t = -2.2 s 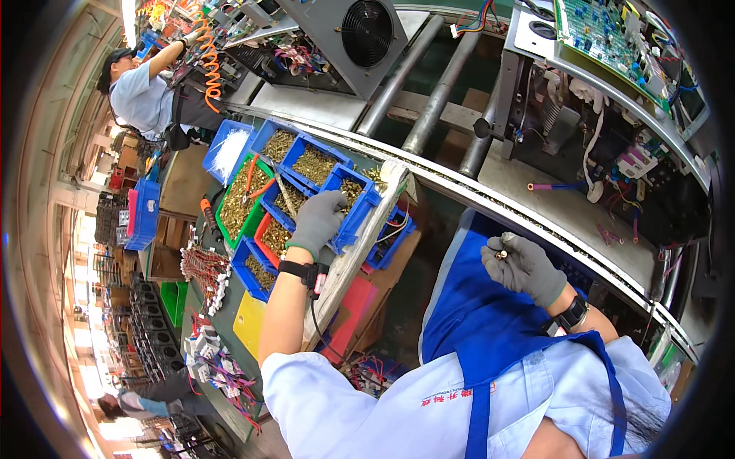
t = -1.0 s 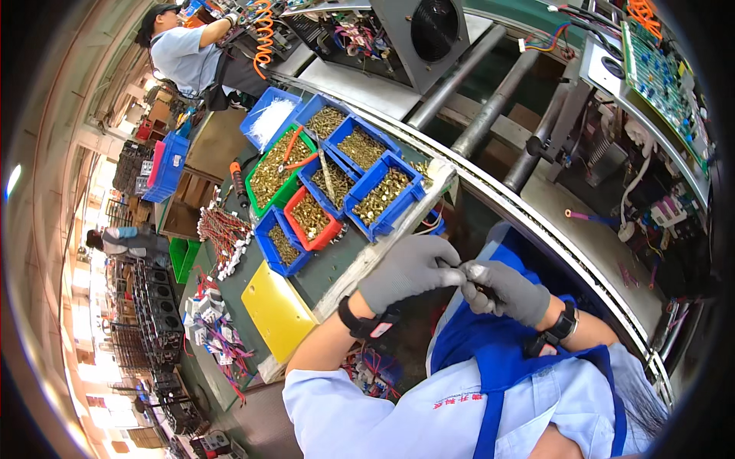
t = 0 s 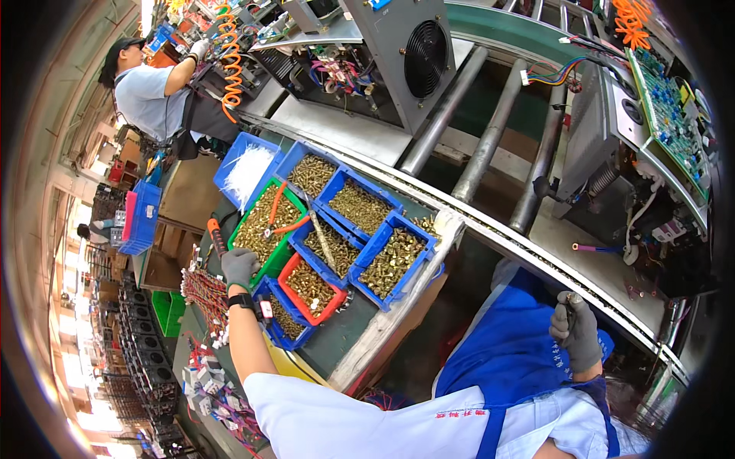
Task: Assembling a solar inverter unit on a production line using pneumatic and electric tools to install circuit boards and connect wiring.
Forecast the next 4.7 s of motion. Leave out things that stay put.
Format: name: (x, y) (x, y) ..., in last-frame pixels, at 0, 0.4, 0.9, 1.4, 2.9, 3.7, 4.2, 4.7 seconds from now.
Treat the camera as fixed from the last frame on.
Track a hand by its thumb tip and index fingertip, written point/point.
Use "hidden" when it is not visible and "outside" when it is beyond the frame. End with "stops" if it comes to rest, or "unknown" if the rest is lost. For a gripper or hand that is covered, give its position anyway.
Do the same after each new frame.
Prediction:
left hand: (254, 255)/(253, 251) (223, 251)/(225, 248) (233, 241)/(238, 236) (275, 222)/(280, 209) (474, 223)/(466, 201) (299, 184)/(287, 176) (285, 180)/(275, 178) (277, 179)/(281, 161)
right hand: (577, 293)/(563, 298) (593, 296)/(582, 301) (605, 297)/(595, 301) (578, 306)/(579, 314) (644, 322)/(657, 309) (666, 340)/(676, 329) (655, 310)/(668, 303) unknown

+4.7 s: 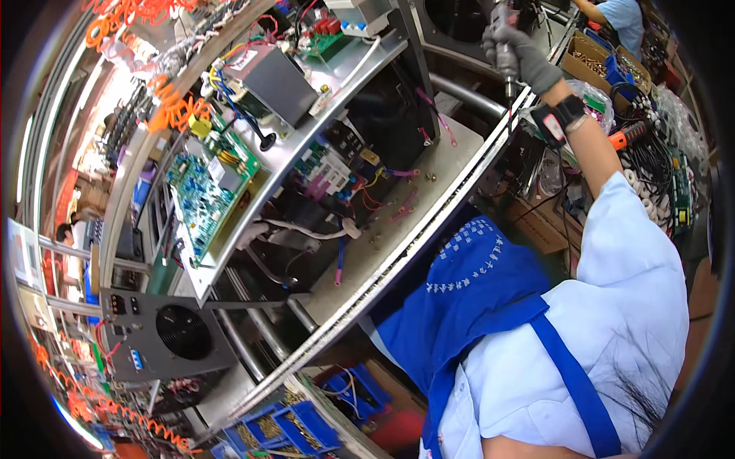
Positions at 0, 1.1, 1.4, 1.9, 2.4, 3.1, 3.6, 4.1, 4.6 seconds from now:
silver pneumatic screwdriver with orange coiled hose: (505, 52) (466, 253) (491, 231) (525, 226) (528, 232) (549, 180) (565, 192) (549, 204) (541, 195)
thin red wire with ring terminal: (425, 135) (425, 135) (425, 135) (425, 135) (425, 135) (426, 139) (463, 116) (464, 110) (468, 102)
brass screw: hidden hidden hidden hidden hidden (459, 114) (470, 131) (462, 131) (455, 132)
left hand: outside/(223, 454) (399, 259)/(418, 254) (386, 231)/(392, 224) (421, 172)/(429, 183) (429, 180)/(429, 190) (427, 152)/(425, 149) (456, 131)/(459, 131) (452, 129)/(455, 127) (443, 126)/(444, 127)
right hand: (496, 36)/(490, 39) (471, 244)/(451, 270) (507, 240)/(473, 236) (532, 251)/(506, 225) (535, 262)/(502, 229) (574, 203)/(533, 186) (589, 216)/(545, 198) (562, 224)/(535, 205) (554, 217)/(527, 202)

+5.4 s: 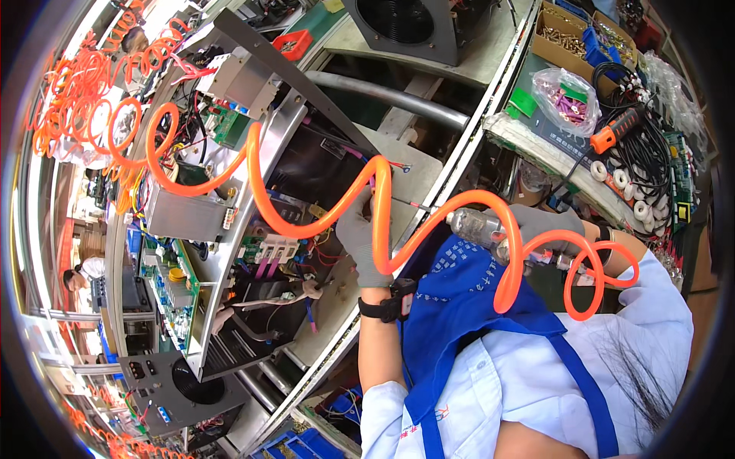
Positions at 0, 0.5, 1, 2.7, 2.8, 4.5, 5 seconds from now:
silver pneumatic screwdriver with orange coiled hose: (491, 234) (458, 244) (414, 257) (397, 265) (400, 268) (462, 276) (469, 275)
pink-sleeved red and blue wires with ring terminals: (367, 175) (363, 184) (346, 203) hidden hidden (316, 198) (316, 198)
left hand: (375, 199)/(371, 191) (364, 206)/(347, 194) (333, 207)/(332, 195) (356, 217)/(356, 213) (354, 226)/(352, 222) (334, 262)/(338, 247) (342, 259)/(348, 249)
right hand: (504, 257)/(483, 240) (470, 252)/(445, 248) (413, 257)/(416, 271) (411, 255)/(402, 284) (423, 252)/(406, 285) (480, 279)/(456, 287) (488, 275)/(460, 284)

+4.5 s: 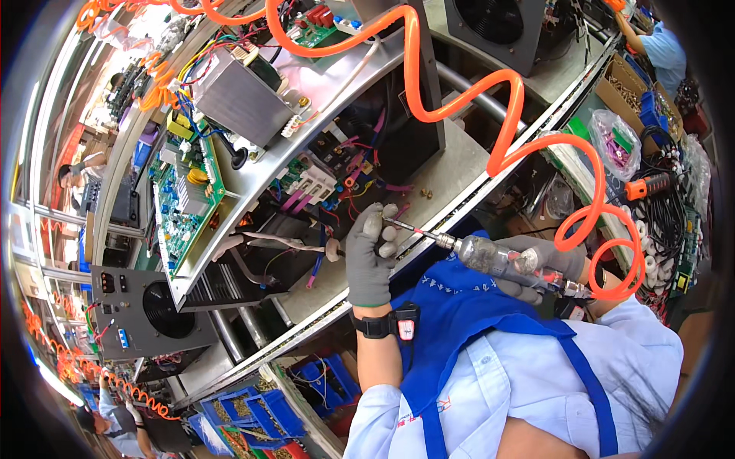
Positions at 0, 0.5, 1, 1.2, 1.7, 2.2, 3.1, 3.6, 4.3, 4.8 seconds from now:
silver pneumatic screwdriver with orange coiled hose: (503, 262) (508, 264) (512, 254) (511, 259) (512, 250) (505, 251) (482, 236) (484, 232) (478, 226) (467, 229)
brass screw: hidden hidden (391, 200) (397, 208) (395, 186) (383, 187) (368, 165) (369, 163) (355, 161) hidden
left hand: (370, 215)/(376, 203) (381, 214)/(387, 207) (378, 195)/(393, 198) (383, 199)/(397, 204) (368, 179)/(384, 177) (368, 185)/(365, 178) (340, 177)/(353, 172) (344, 168)/(351, 168) (352, 168)/(346, 153) (370, 160)/(363, 150)
right hand: (527, 266)/(488, 274) (532, 265)/(491, 272) (535, 259)/(494, 260) (526, 264)/(494, 269) (536, 250)/(496, 261) (527, 250)/(487, 259) (502, 236)/(473, 248) (509, 230)/(476, 246) (497, 219)/(471, 239) (476, 211)/(464, 254)

